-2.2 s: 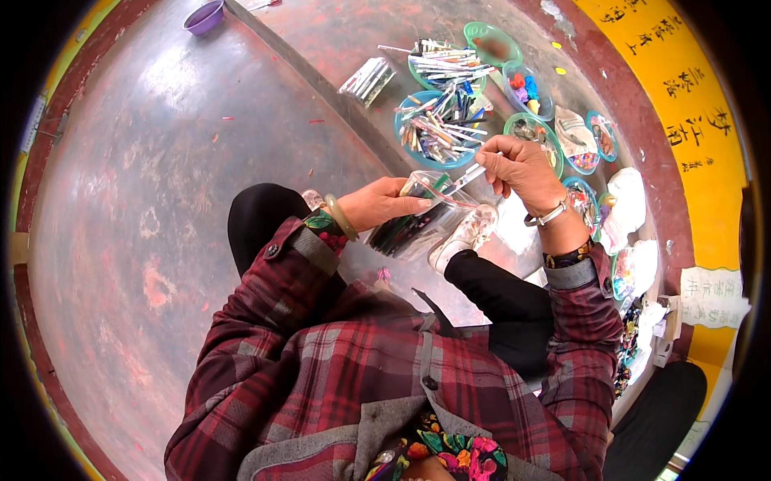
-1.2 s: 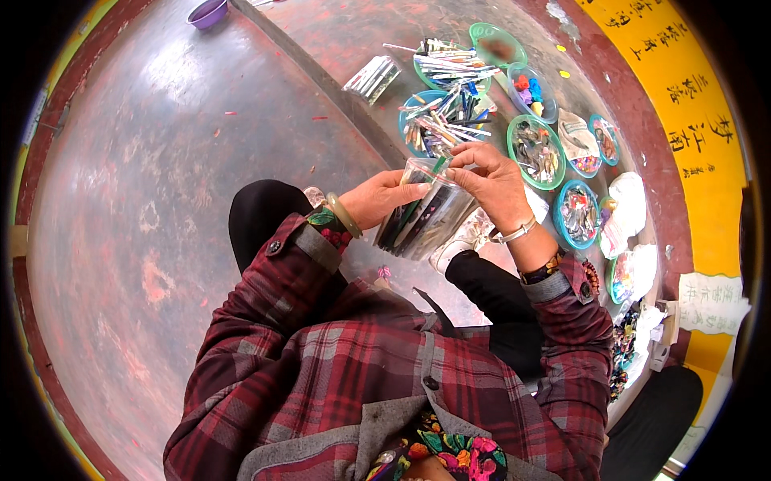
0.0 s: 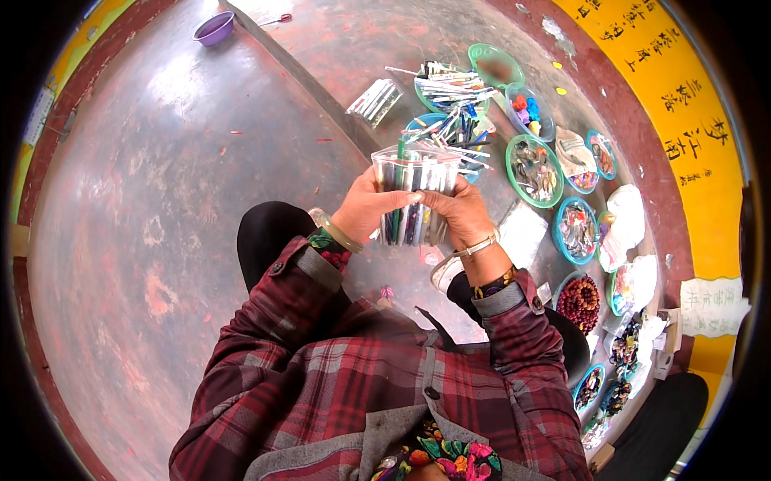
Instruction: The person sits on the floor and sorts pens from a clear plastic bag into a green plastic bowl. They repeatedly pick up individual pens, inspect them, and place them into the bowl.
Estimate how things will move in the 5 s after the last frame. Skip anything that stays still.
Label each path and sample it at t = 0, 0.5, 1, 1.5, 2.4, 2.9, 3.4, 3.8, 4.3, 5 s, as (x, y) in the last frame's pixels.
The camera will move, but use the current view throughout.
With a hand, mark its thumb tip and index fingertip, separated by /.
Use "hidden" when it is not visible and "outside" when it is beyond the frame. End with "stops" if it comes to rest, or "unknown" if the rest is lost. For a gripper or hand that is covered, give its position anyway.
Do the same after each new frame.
clear zip bag of pens: (414, 194) (407, 191) (363, 165) (400, 189) (415, 206) (434, 224) (428, 218) (423, 216) (430, 235) (433, 249)
pale green and white pen: hidden hidden hidden hidden (526, 142) (525, 174) (504, 229) (525, 190) (523, 222) (511, 219)
left hand: (411, 193)/(414, 167) (407, 201)/(413, 179) (363, 177)/(364, 149) (402, 209)/(407, 177) (411, 221)/(420, 197) (433, 240)/(444, 218) (429, 227)/(436, 207) (425, 224)/(433, 204) (437, 245)/(445, 223) (438, 263)/(447, 241)
right hand: (419, 195)/(422, 176) (414, 198)/(414, 180) (486, 178)/(486, 175) (468, 174)/(470, 176) (583, 116)/(571, 108) (586, 142)/(573, 132) (505, 207)/(501, 215) (541, 215)/(530, 198) (549, 223)/(546, 213) (542, 206)/(536, 192)

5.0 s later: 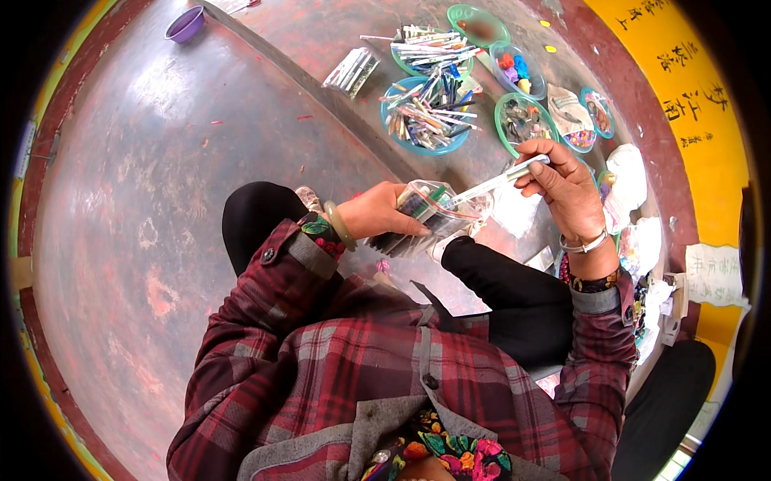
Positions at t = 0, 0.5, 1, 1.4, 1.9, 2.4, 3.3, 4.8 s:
clear zip bag of pens: (417, 219) (418, 222) (420, 225) (419, 220) (421, 214) (415, 184) (348, 162) (351, 139)
pale green and white pen: (498, 180) (492, 185) (468, 199) (439, 216) hidden hidden hidden hidden
left hand: (422, 233)/(432, 208) (425, 235)/(436, 212) (428, 233)/(439, 213) (431, 217)/(440, 204) (424, 204)/(439, 188) (402, 208)/(417, 164) (353, 186)/(354, 138) (346, 150)/(346, 116)
right hand: (531, 165)/(524, 149) (531, 164)/(522, 147) (501, 176)/(500, 167) (459, 199)/(462, 192) (458, 185)/(462, 157) (433, 205)/(423, 161) (416, 152)/(398, 113) (487, 152)/(487, 152)

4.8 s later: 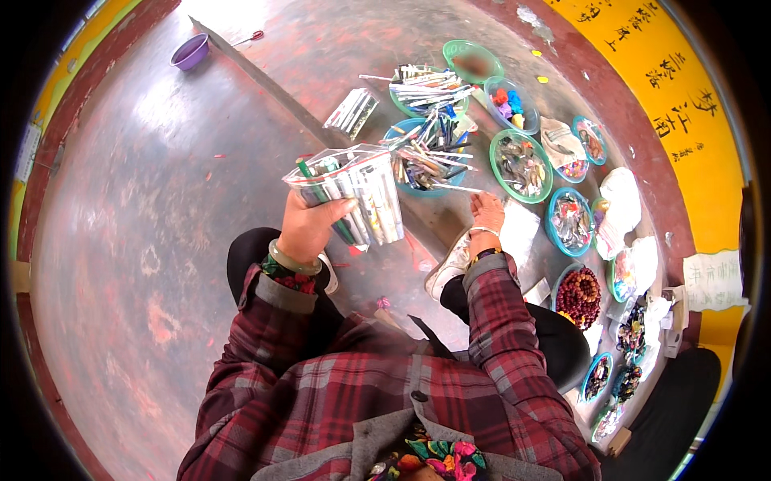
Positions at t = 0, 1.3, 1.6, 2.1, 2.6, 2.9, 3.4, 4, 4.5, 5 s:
clear zip bag of pens: (353, 192) (407, 242) (424, 262) (426, 273) (427, 277) (428, 277) (427, 274) (425, 272) (417, 268) (404, 242)
white pen with clear cap: (458, 188) (560, 212) (513, 212) (487, 214) (473, 229) (469, 240) (439, 266) hidden hidden hidden
left hand: (348, 203)/(349, 170) (405, 242)/(412, 222) (423, 267)/(431, 243) (430, 279)/(440, 253) (433, 275)/(443, 259) (433, 262)/(444, 257) (429, 255)/(442, 250) (427, 251)/(440, 247) (419, 242)/(432, 241) (407, 241)/(413, 221)
right hand: (481, 191)/(482, 191) (579, 195)/(556, 191) (537, 191)/(541, 163) (515, 189)/(514, 171) (496, 203)/(492, 188) (489, 211)/(484, 203) (456, 235)/(462, 228) (454, 241)/(454, 239) (437, 254)/(435, 235) (470, 185)/(467, 170)

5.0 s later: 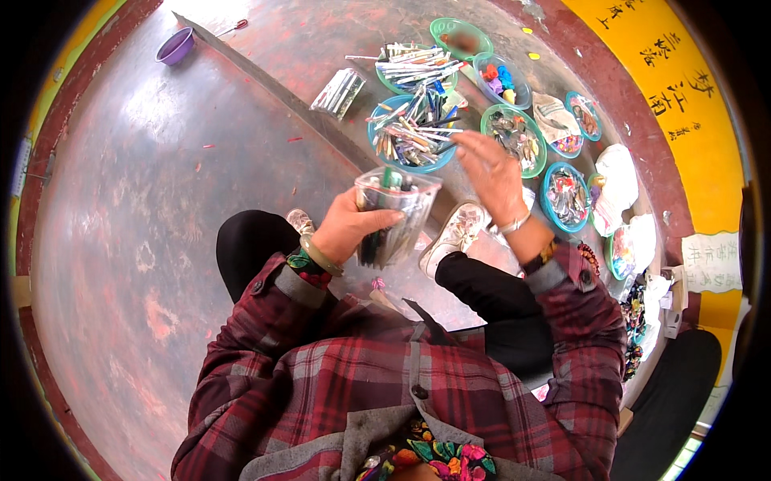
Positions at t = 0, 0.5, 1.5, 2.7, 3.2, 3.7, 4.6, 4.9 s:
clear zip bag of pens: (394, 216) (374, 188) (370, 187) (368, 184) (383, 198) (403, 224) (418, 243) (420, 243)
blue and white pen: hidden hidden (434, 165) (445, 187) (510, 153) (530, 178) (485, 188) (475, 194)
left hand: (397, 216)/(403, 195) (376, 189)/(379, 170) (374, 185)/(376, 163) (371, 181)/(373, 162) (385, 207)/(392, 177) (403, 225)/(412, 204) (421, 249)/(431, 226) (421, 246)/(430, 225)
right hand: (462, 157)/(458, 141) (435, 161)/(440, 158) (439, 169)/(450, 167) (453, 162)/(445, 163) (528, 139)/(508, 127) (536, 173)/(532, 159) (496, 178)/(509, 135) (481, 189)/(491, 148)

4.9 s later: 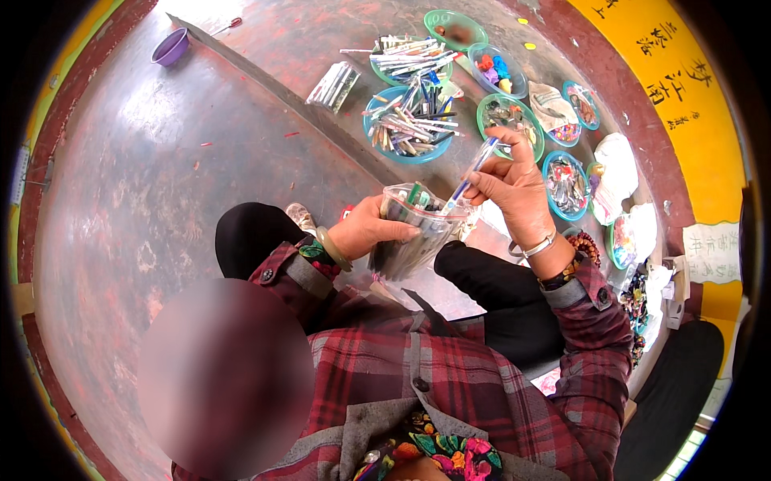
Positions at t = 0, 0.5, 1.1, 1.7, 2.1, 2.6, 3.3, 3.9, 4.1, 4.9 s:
clear zip bag of pens: (416, 231) (412, 227) (412, 230) (414, 250) (412, 243) (409, 236) (408, 237) (410, 213) (400, 208) (396, 194)
blue and white pen: (469, 179) (430, 211) (434, 214) (437, 226) (433, 236) hidden hidden hidden hidden hidden
left hand: (416, 234)/(425, 213) (411, 220)/(420, 203) (413, 224)/(420, 207) (418, 234)/(430, 222) (415, 229)/(425, 219) (410, 220)/(421, 207) (409, 219)/(419, 204) (394, 239)/(408, 185) (383, 243)/(402, 174) (395, 223)/(403, 187)
right hand: (474, 174)/(483, 133) (456, 183)/(444, 176) (453, 194)/(451, 189) (456, 203)/(449, 197) (452, 208)/(449, 205) (450, 211)/(445, 201) (435, 216)/(432, 182) (403, 250)/(394, 213) (403, 247)/(394, 215) (416, 218)/(411, 200)

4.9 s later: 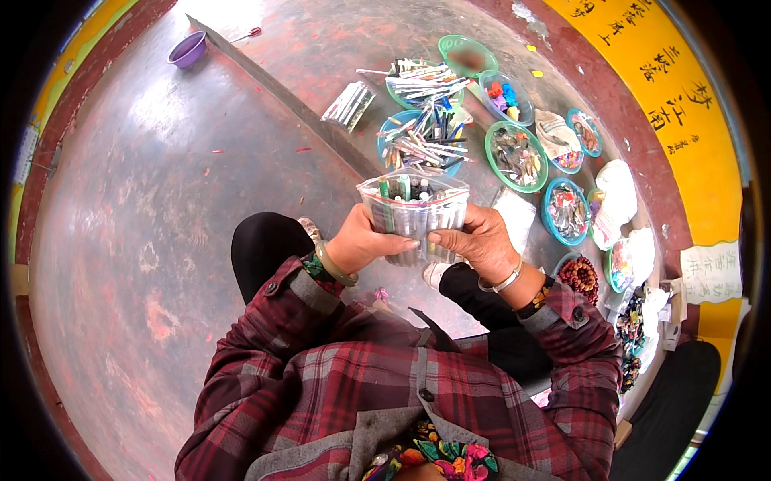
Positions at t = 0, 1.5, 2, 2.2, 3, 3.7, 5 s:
clear zip bag of pens: (414, 214) (371, 204) (370, 181) (371, 177) (378, 187) (395, 208) (428, 259)
pink and white pen: hidden hidden hidden hidden (466, 184) (498, 231) (486, 215)
left hand: (412, 242)/(421, 208) (382, 229)/(384, 186) (378, 200)/(374, 161) (376, 197)/(372, 158) (385, 196)/(387, 171) (399, 209)/(404, 189) (437, 266)/(445, 242)
right hand: (432, 238)/(428, 220) (440, 175)/(445, 177) (438, 174)/(442, 174) (437, 173)/(440, 173) (485, 144)/(475, 146) (504, 228)/(494, 214) (515, 198)/(503, 194)

